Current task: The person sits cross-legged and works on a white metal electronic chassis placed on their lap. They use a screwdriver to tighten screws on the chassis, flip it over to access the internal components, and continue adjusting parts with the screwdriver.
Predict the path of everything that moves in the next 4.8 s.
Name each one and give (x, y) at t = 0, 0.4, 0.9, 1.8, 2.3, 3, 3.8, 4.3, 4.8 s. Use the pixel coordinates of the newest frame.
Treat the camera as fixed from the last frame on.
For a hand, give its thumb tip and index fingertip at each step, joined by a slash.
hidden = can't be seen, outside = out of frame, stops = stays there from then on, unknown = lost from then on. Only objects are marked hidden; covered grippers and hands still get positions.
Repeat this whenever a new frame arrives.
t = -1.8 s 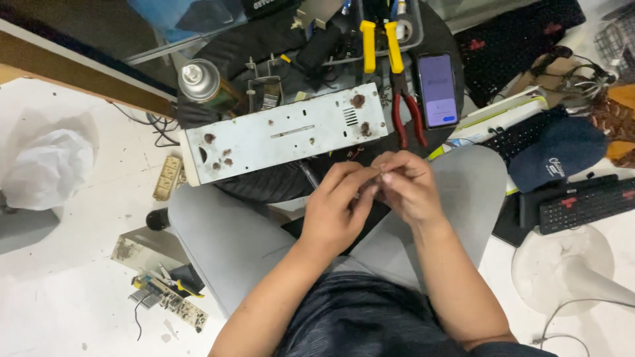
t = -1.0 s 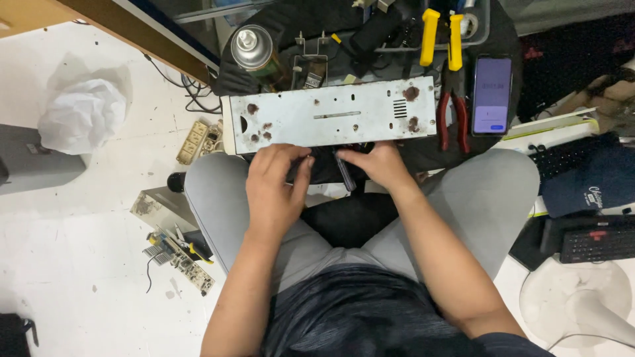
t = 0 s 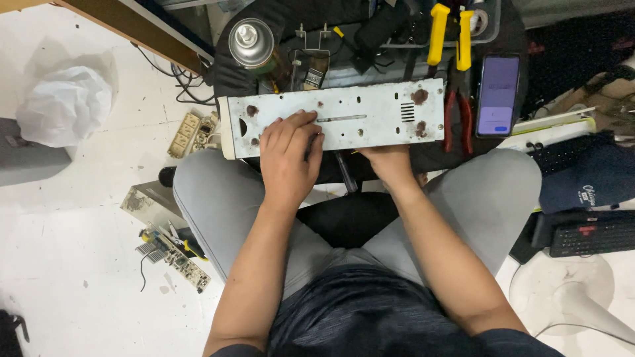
white metal chassis: (331, 119) (332, 119) (338, 120) (338, 118) (348, 119) (361, 118) (363, 117) stops
left hand: (322, 134)/(319, 130) (322, 134)/(320, 130) (323, 135)/(321, 130) (320, 130)/(317, 126) (351, 102)/(355, 96) (356, 97)/(361, 97) stops
right hand: (351, 136)/(367, 110) (375, 140)/(385, 118) (391, 124)/(374, 118) (401, 123)/(380, 114) (399, 119)/(380, 110) (396, 119)/(379, 110) (396, 117)/(378, 109) (392, 117)/(378, 112) (389, 119)/(373, 112)

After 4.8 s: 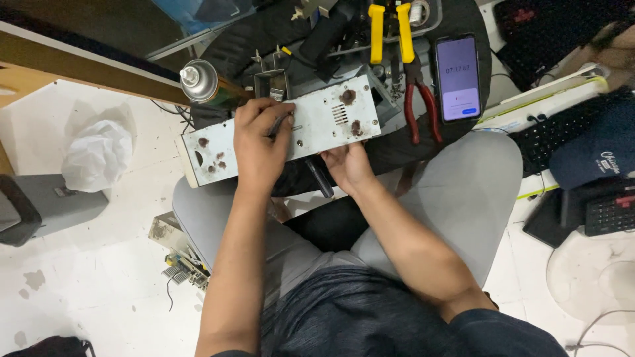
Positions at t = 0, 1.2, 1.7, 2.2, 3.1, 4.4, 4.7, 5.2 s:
right hand: (344, 122)/(329, 118) (336, 130)/(322, 126) (338, 129)/(325, 124) (343, 130)/(327, 125) (352, 133)/(330, 126) (347, 135)/(329, 127) (349, 133)/(328, 125) (348, 129)/(327, 121)

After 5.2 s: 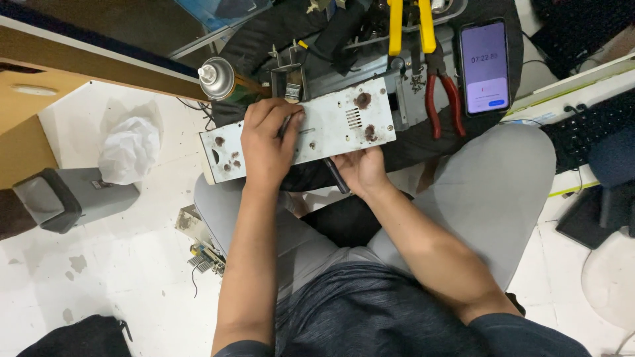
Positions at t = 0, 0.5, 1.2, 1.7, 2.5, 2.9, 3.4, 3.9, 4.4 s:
screwdriver with translucent purple handle: (333, 171) (333, 171) (333, 171) (333, 171) (331, 171) (320, 200) (310, 269) (233, 116) (243, 106)
left hand: (298, 111)/(299, 110) (299, 112)/(301, 110) (306, 118)/(298, 104) (308, 118)/(299, 109) (342, 183)/(317, 178) (331, 221)/(327, 187) (308, 285)/(312, 265) (247, 119)/(253, 111) (260, 109)/(264, 102)

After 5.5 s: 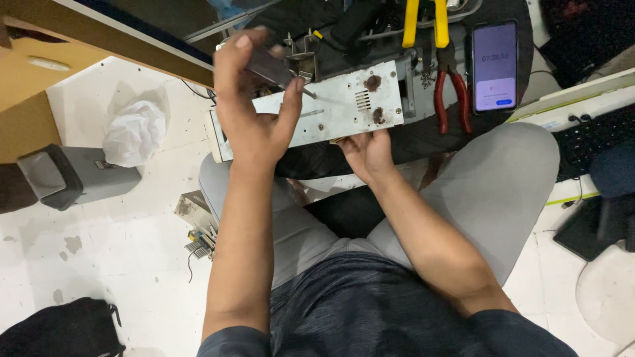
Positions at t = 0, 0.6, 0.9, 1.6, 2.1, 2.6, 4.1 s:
white metal chassis: (307, 111) (307, 109) (316, 110) (307, 113) (308, 115) (305, 118) (323, 102)
screwdriver with translucent purple handle: (275, 71) (283, 97) (285, 113) (281, 119) (295, 116) (286, 123) (328, 131)
left hand: (289, 80)/(245, 45) (274, 104)/(246, 72) (264, 118)/(289, 101) (271, 136)/(259, 125) (258, 143)/(274, 133) (243, 148)/(252, 152) (325, 142)/(334, 52)
right hand: (370, 111)/(344, 102) (376, 107)/(347, 100) (375, 107)/(348, 101) (370, 112)/(354, 106) (363, 117)/(351, 110) (363, 118)/(350, 110) (358, 116)/(339, 105)

